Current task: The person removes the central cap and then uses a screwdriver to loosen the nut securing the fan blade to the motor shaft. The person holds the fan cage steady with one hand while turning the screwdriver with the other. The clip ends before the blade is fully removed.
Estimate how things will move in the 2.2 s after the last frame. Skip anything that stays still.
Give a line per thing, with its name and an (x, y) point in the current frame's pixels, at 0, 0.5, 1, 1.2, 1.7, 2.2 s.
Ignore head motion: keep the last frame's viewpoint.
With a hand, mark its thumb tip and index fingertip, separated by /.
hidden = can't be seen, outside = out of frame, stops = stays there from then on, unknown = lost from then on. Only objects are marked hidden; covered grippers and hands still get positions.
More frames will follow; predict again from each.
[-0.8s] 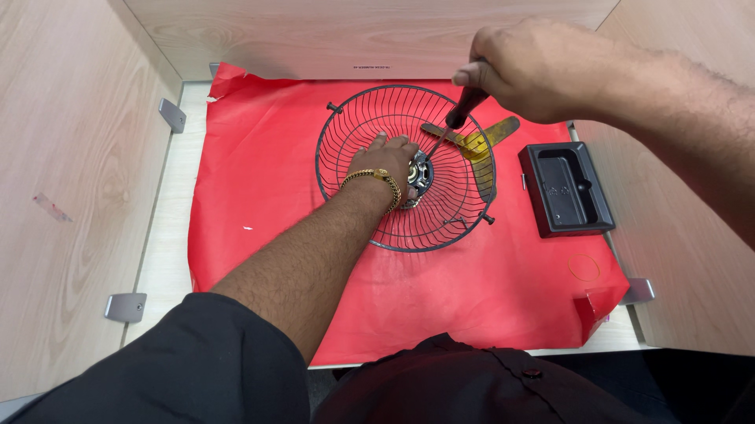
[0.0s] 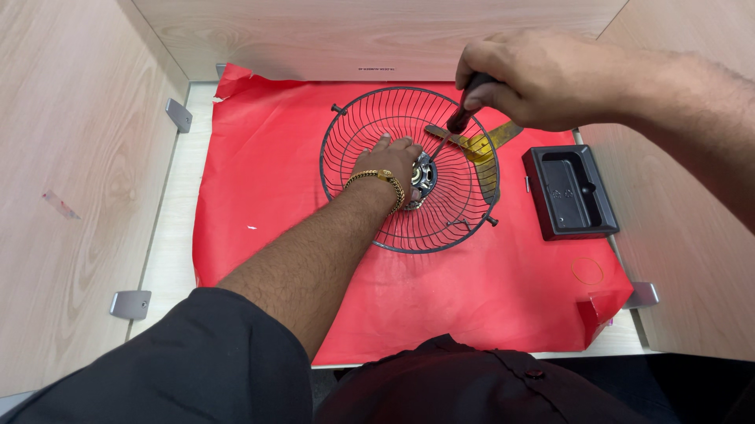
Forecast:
right hand: (472, 99)/(470, 86) (479, 88)/(495, 74) (472, 90)/(494, 77) (476, 111)/(461, 102) (477, 102)/(465, 88) (470, 79)/(488, 72)

